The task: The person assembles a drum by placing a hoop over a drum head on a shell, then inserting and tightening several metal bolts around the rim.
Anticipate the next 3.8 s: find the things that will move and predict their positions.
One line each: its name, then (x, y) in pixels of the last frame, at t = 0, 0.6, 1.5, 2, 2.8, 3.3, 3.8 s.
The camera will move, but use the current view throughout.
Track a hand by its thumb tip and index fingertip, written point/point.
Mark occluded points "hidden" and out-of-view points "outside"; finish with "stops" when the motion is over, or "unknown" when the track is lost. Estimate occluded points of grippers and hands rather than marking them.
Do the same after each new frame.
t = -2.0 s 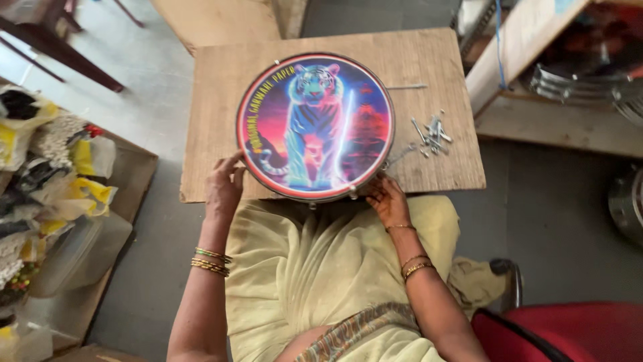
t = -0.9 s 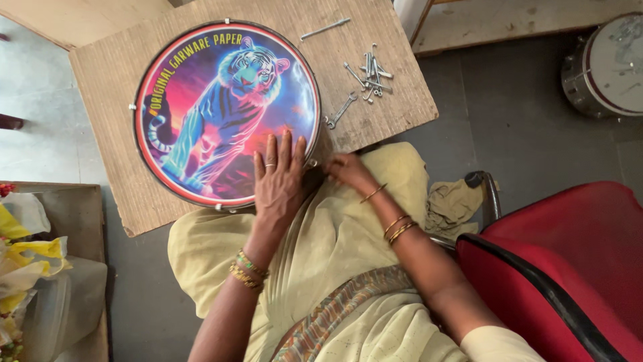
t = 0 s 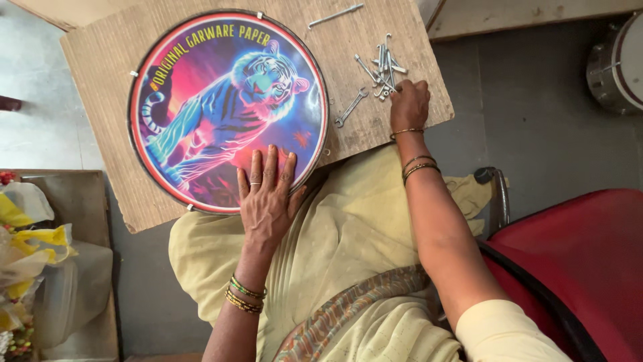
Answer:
drum with neon tiger head: (228, 112) (221, 117) (223, 119) (227, 114) (220, 120) (212, 126) (210, 127)
metal hook bolt: hidden (362, 107) (368, 94) (342, 169) (323, 211) (300, 216) (282, 214)
left hand: (304, 187)/(292, 153) (302, 188)/(287, 153) (301, 189)/(285, 154) (284, 197)/(287, 156) (253, 220)/(269, 175) (244, 219)/(257, 179) (249, 210)/(261, 174)
right hand: (392, 97)/(398, 90) (384, 100)/(386, 97) (367, 98)/(370, 89) (356, 169)/(355, 165) (328, 227)/(325, 225) (307, 226)/(306, 229) (291, 220)/(287, 224)

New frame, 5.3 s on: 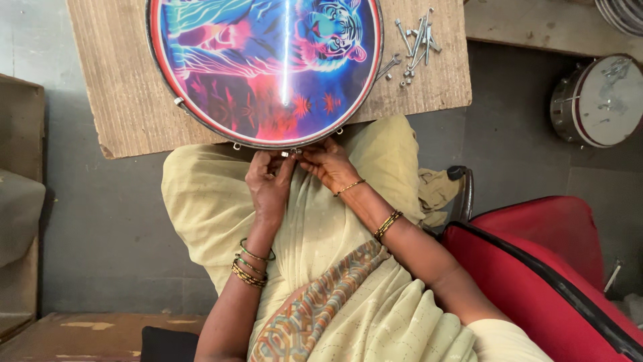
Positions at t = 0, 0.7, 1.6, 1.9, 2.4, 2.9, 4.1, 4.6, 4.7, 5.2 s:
right hand: (308, 153)/(308, 136) (307, 151)/(307, 140) (304, 155)/(300, 148) (304, 154)/(297, 152) (303, 149)/(296, 156) (303, 153)/(294, 155) (304, 148)/(297, 148) stops

